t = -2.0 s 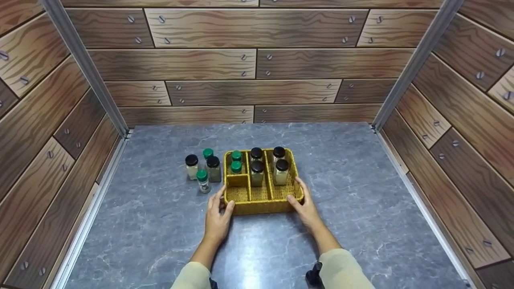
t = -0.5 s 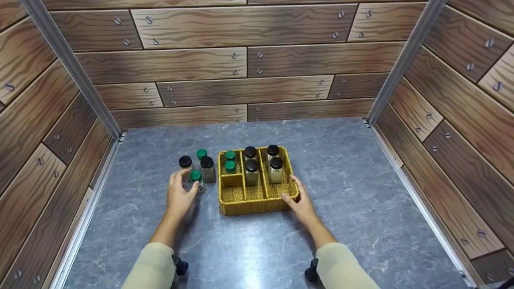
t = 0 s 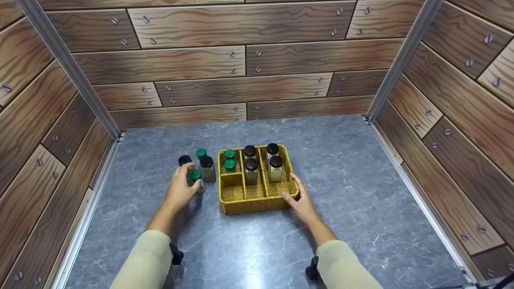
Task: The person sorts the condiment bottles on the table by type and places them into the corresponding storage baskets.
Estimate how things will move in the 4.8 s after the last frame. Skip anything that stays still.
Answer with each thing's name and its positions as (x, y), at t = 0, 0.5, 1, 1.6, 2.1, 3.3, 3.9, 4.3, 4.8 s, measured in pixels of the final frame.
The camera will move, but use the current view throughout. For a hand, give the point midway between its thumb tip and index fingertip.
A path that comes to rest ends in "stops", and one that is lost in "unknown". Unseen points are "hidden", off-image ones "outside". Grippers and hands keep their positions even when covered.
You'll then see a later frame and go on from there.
small green-capped spice bottle: (198, 181) (198, 181) (197, 182) (198, 181) (200, 179) (229, 181) stops
left hand: (207, 175) (210, 177) (209, 177) (209, 177) (209, 174) (239, 176) stops

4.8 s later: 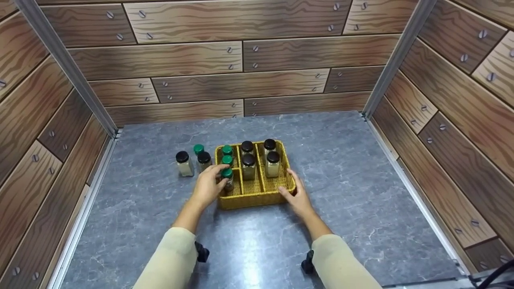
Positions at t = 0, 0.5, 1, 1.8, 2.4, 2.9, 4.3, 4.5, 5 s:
black-capped jar of pale powder: (184, 163) (184, 163) (184, 163) (184, 163) (185, 162) (186, 162) (183, 169) (187, 172) (196, 180)
left hand: (237, 176) (232, 175) (205, 180) (187, 168) (194, 159) (194, 159) (192, 166) (195, 167) (204, 175)

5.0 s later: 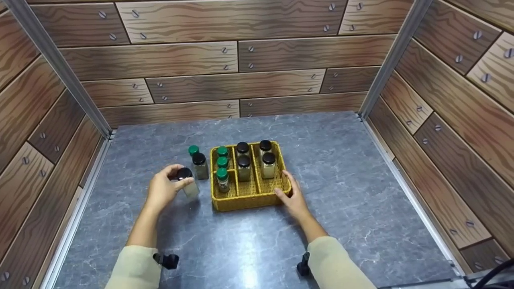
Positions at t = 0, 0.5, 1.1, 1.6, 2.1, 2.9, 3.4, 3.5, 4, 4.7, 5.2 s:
black-capped jar of pale powder: (189, 182) (194, 184) (212, 183) (235, 176) (254, 172) (268, 177) stops
left hand: (198, 176) (206, 177) (225, 177) (249, 172) (266, 167) (280, 172) stops

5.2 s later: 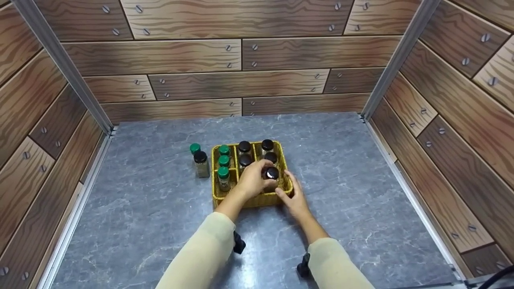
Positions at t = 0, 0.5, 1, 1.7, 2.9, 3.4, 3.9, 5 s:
left hand: (281, 175) (277, 175) (255, 171) (225, 167) (210, 158) (212, 160) (213, 161) (210, 165)

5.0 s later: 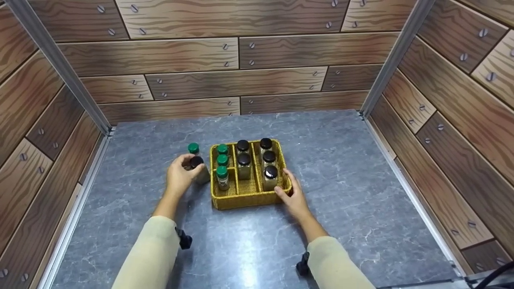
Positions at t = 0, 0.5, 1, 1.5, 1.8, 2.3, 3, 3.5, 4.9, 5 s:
black-capped jar of dark spice: (200, 170) (194, 166) (202, 171) (220, 171) (233, 173) (243, 172) (246, 178) stops
left hand: (209, 164) (204, 159) (212, 162) (230, 163) (243, 165) (255, 167) (257, 174) (258, 177) (254, 178) (253, 177)

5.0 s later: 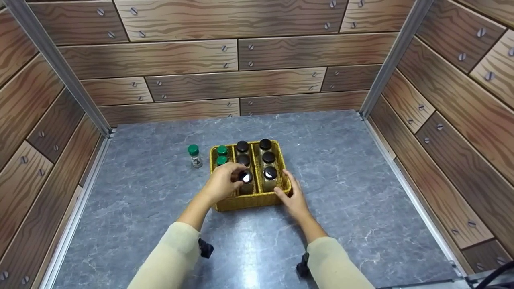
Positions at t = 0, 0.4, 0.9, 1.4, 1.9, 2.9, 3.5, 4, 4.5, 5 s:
small green-capped spice bottle: (195, 156) (195, 156) (195, 156) (195, 156) (195, 156) (194, 153) (195, 154) (195, 154) (193, 160) (193, 166)
left hand: (252, 178) (239, 174) (221, 181) (209, 183) (204, 173) (205, 150) (206, 152) (205, 153) (204, 157) (205, 161)

